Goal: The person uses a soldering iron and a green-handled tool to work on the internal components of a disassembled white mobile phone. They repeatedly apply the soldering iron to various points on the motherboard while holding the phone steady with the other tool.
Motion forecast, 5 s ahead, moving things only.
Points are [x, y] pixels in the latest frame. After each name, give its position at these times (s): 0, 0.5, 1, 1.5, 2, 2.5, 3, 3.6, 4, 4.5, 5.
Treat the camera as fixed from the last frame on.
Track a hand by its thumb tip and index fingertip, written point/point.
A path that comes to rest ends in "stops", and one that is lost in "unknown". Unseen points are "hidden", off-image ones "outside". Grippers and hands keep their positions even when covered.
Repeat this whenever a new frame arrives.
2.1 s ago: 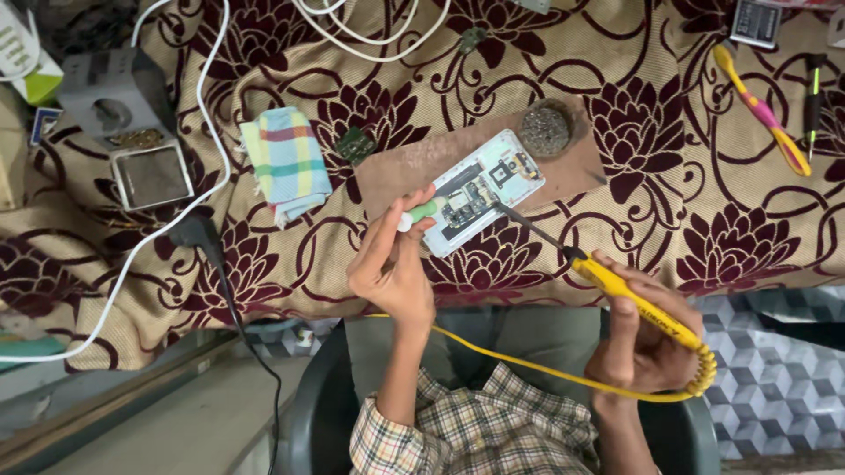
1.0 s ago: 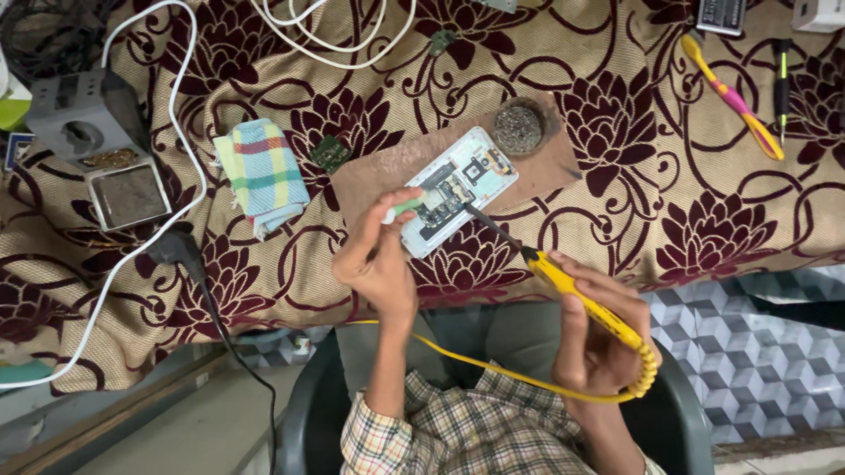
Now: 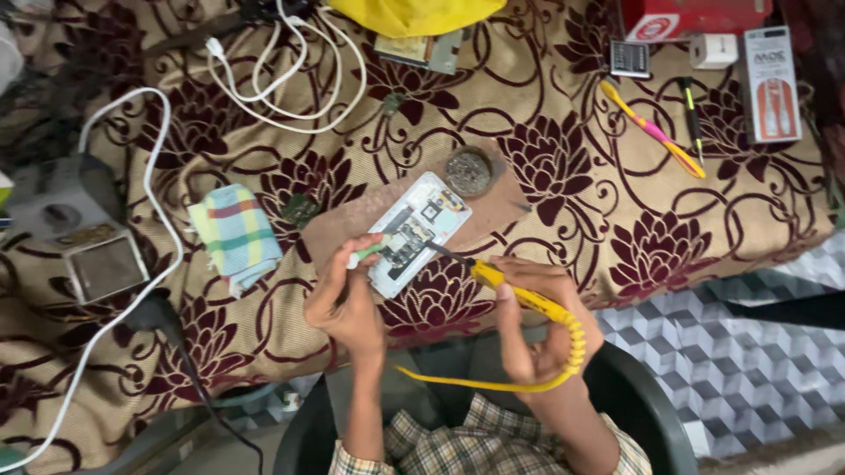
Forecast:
left hand: [361, 257]/[352, 240] [359, 254]/[345, 237] [358, 257]/[341, 237] [356, 255]/[339, 236] stops
right hand: [505, 279]/[510, 276] [516, 288]/[523, 279] [520, 289]/[527, 280] [524, 293]/[527, 281] [517, 294]/[517, 282] [522, 295]/[522, 281] [519, 297]/[520, 283] [515, 299]/[517, 287] [516, 299]/[518, 285] [516, 298]/[519, 286] [521, 301]/[529, 289]

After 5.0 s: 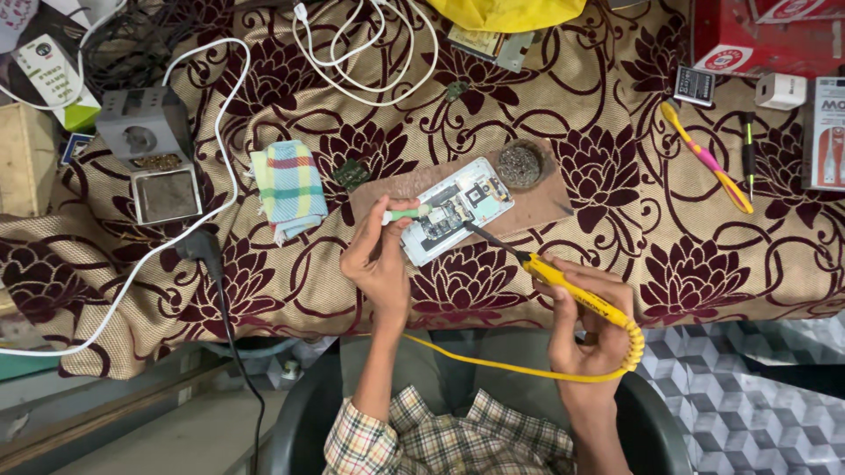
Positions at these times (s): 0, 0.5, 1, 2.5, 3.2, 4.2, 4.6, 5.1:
yellow soldering iron: [552, 276] [608, 259] [587, 220] [545, 271] [523, 267] [485, 242] [494, 228] [503, 228]
green-handled screwdriver: [403, 215] [402, 215] [401, 216] [397, 214] [400, 215] [392, 221] [374, 229] [380, 231]
left hand: [401, 218]/[389, 193] [396, 218]/[388, 193] [397, 220]/[388, 196] [394, 217]/[362, 211] [393, 219]/[378, 223] [384, 224]/[372, 231] [370, 233]/[351, 237] [375, 234]/[357, 234]
right hand: [560, 288]/[571, 277] [613, 267]/[629, 263] [596, 227]/[609, 222] [557, 279]/[569, 276] [530, 275]/[541, 265] [489, 247]/[486, 239] [502, 235]/[502, 225] [510, 234]/[510, 224]

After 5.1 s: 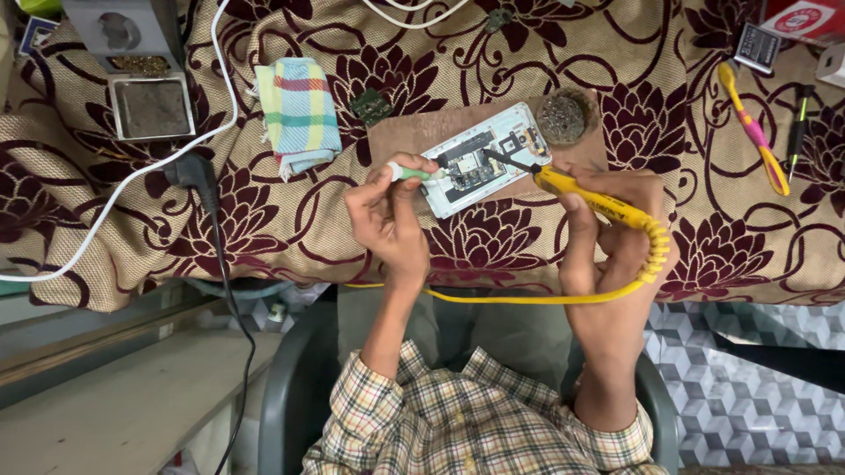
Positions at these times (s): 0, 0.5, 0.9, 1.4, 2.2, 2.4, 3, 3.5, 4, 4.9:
yellow soldering iron: [570, 189] [567, 190] [567, 192] [568, 192] [571, 199] [575, 207] [644, 185] [575, 213] [548, 217] [540, 209]
left hand: [404, 177]/[386, 174] [412, 184]/[401, 180] [410, 183]/[396, 181] [392, 187]/[375, 188] [406, 189]/[392, 189] [402, 189]/[388, 189] [403, 190]/[387, 191] [403, 189]/[389, 189] stops
right hand: [577, 197]/[580, 185] [572, 196]/[572, 187] [574, 204]/[576, 189] [578, 205]/[579, 185] [579, 213]/[583, 201] [585, 219]/[591, 211] [660, 196]/[668, 195] [594, 218]/[605, 211] [566, 225]/[579, 216] [546, 216]/[555, 210]

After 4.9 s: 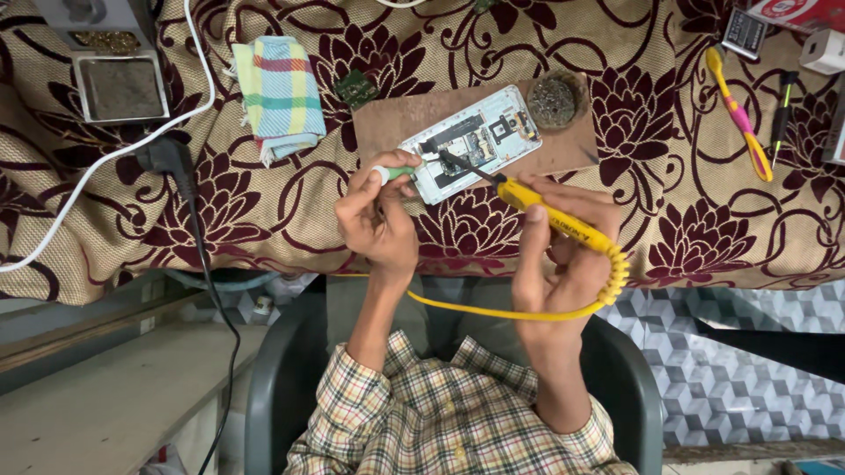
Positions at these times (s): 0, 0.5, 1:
yellow soldering iron: [529, 202] [509, 224] [503, 226]
right hand: [535, 209]/[545, 203] [510, 228]/[520, 222] [503, 234]/[515, 226]

